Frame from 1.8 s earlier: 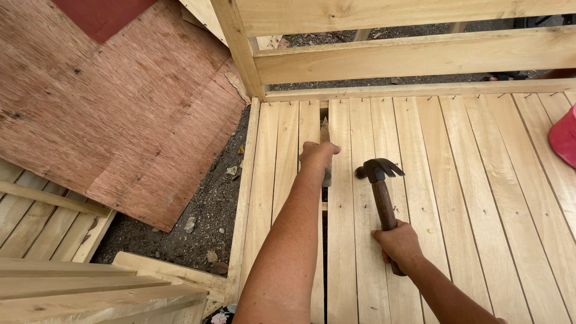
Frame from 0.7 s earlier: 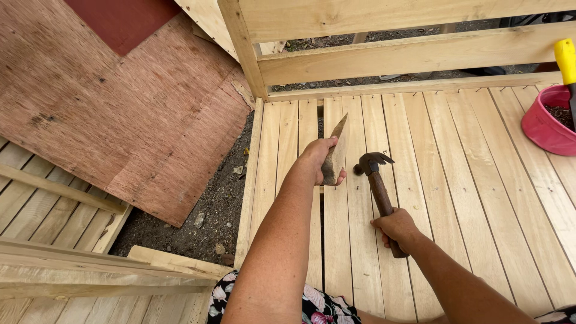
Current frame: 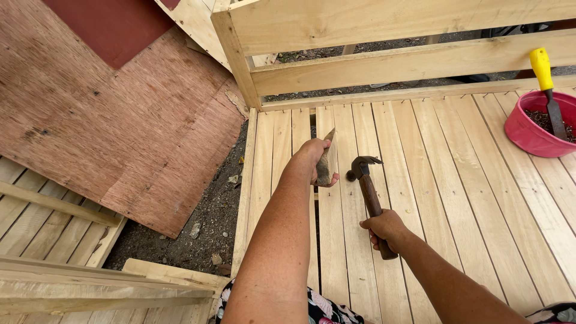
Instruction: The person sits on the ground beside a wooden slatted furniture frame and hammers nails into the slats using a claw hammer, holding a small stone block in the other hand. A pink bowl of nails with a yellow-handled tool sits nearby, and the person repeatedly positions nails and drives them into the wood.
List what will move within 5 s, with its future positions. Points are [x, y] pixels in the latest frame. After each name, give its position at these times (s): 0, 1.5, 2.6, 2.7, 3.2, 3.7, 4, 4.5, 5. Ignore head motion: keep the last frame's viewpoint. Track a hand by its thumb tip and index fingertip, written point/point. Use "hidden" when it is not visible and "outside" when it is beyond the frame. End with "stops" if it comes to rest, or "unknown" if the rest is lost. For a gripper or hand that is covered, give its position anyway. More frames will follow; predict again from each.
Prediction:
claw hammer with wooden handle: [371, 198] [387, 110] [381, 105] [378, 120] [369, 130] [381, 125] [372, 132] [371, 134] [374, 141]
grey wedge-shaped block: [326, 162] [351, 116] [343, 123] [344, 122] [342, 128] [344, 127] [342, 131] stops
left hand: [325, 143]/[324, 155] [363, 139]/[350, 97] [355, 140]/[339, 106] [356, 140]/[341, 104] [354, 145]/[340, 116] [354, 147]/[340, 112] [354, 148]/[340, 114] [352, 149]/[339, 119] [355, 148]/[340, 113]
right hand: [362, 225]/[370, 224] [377, 149]/[387, 147] [379, 152]/[391, 150] [380, 163]/[390, 159] [376, 172]/[386, 166] [370, 163]/[380, 158] [376, 176]/[386, 172] [379, 178]/[389, 173] [377, 181]/[388, 184]

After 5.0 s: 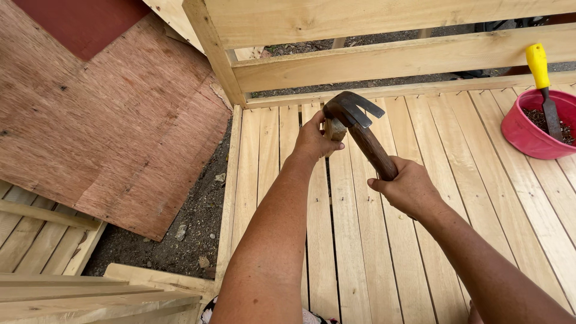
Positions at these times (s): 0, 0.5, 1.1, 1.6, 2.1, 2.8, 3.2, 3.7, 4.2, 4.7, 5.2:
claw hammer with wooden handle: [366, 141] [371, 138] [364, 145] [368, 152] [373, 151] [369, 204] [347, 217] [350, 217] [347, 217] [344, 220] [372, 202]
right hand: [369, 184]/[381, 187] [374, 186]/[386, 188] [372, 191]/[381, 185] [373, 195]/[383, 196] [372, 190]/[381, 194] [364, 231]/[374, 228] [352, 246]/[358, 234] [360, 251]/[364, 245] [363, 251]/[367, 243] [360, 249]/[362, 246] [367, 233]/[377, 236]

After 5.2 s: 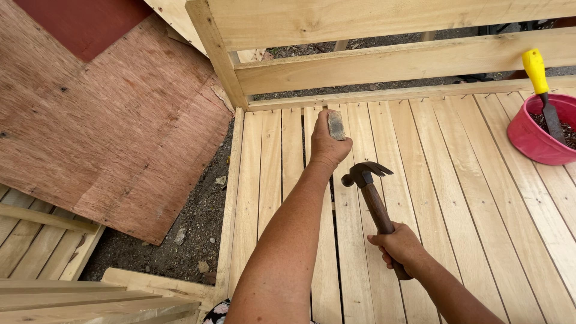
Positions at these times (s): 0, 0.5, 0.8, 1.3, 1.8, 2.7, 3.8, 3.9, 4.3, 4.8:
claw hammer with wooden handle: [375, 207] [363, 195] [363, 201] [365, 203] [366, 195] [381, 183] [395, 171] [393, 169] [407, 148] [396, 136]
grey wedge-shaped block: [336, 126] [340, 136] [345, 156] [346, 163] [342, 163] [335, 167] [354, 121] [351, 116] [355, 115] [351, 120]
left hand: [349, 141]/[337, 114] [353, 150]/[342, 122] [355, 166]/[345, 139] [355, 172]/[348, 142] [347, 134]/[345, 148] [334, 148]/[341, 161] [338, 119]/[347, 95] [344, 137]/[339, 93] [372, 136]/[353, 98] [369, 138]/[351, 100]
right hand: [370, 239]/[380, 242] [351, 220]/[359, 224] [348, 224]/[356, 228] [352, 225]/[360, 229] [354, 220]/[364, 223] [367, 211]/[376, 211] [384, 204]/[394, 204] [383, 202]/[393, 203] [391, 187]/[403, 188] [389, 179]/[401, 178]

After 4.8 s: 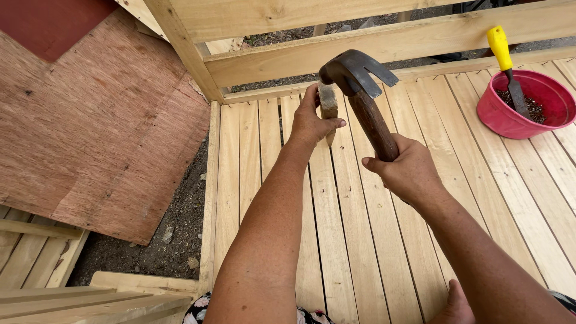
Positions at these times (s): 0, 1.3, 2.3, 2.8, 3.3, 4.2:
claw hammer with wooden handle: [370, 121] [355, 204] [357, 203] [358, 206] [361, 195] [397, 188]
grey wedge-shaped block: [328, 107] [330, 108] [331, 109] [329, 111] [345, 152] [346, 125]
left hand: [346, 124]/[327, 87] [346, 126]/[328, 84] [348, 128]/[328, 88] [343, 140]/[327, 84] [356, 163]/[345, 129] [365, 148]/[350, 114]
right hand: [365, 163]/[377, 161] [363, 237]/[368, 230] [369, 235]/[373, 230] [368, 238]/[372, 234] [354, 222]/[359, 223] [384, 214]/[390, 214]

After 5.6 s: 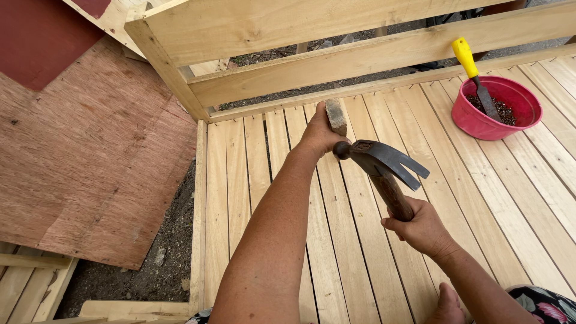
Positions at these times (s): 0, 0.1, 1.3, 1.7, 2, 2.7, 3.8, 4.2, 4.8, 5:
claw hammer with wooden handle: [387, 187] [384, 198] [356, 205] [336, 217] [341, 228] [371, 212] [368, 212] [371, 209] [339, 218] [342, 210]
right hand: [382, 223]/[394, 222] [383, 231]/[394, 231] [349, 225]/[353, 224] [330, 223]/[335, 235] [337, 237]/[342, 248] [379, 242]/[384, 232] [375, 240]/[383, 239] [373, 243]/[380, 238] [339, 246]/[345, 239] [350, 238]/[357, 226]

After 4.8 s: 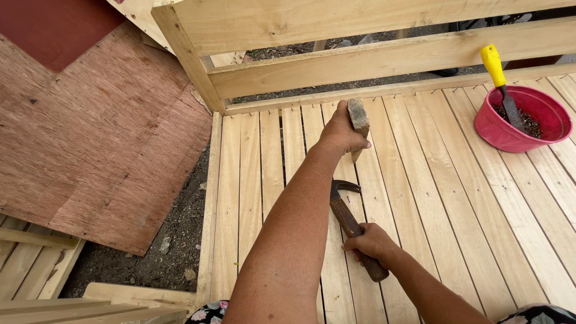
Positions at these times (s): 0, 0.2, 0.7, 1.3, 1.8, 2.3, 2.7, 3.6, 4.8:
claw hammer with wooden handle: [347, 221] [351, 213] [367, 204] [362, 206] [362, 206] [362, 207] [362, 211] [362, 217] [398, 207]
right hand: [346, 249]/[352, 242] [357, 242]/[365, 230] [355, 225]/[361, 220] [355, 231]/[360, 226] [354, 231]/[357, 227] [354, 232]/[356, 228] [353, 237]/[358, 233] [352, 246]/[358, 240] [386, 233]/[398, 226]

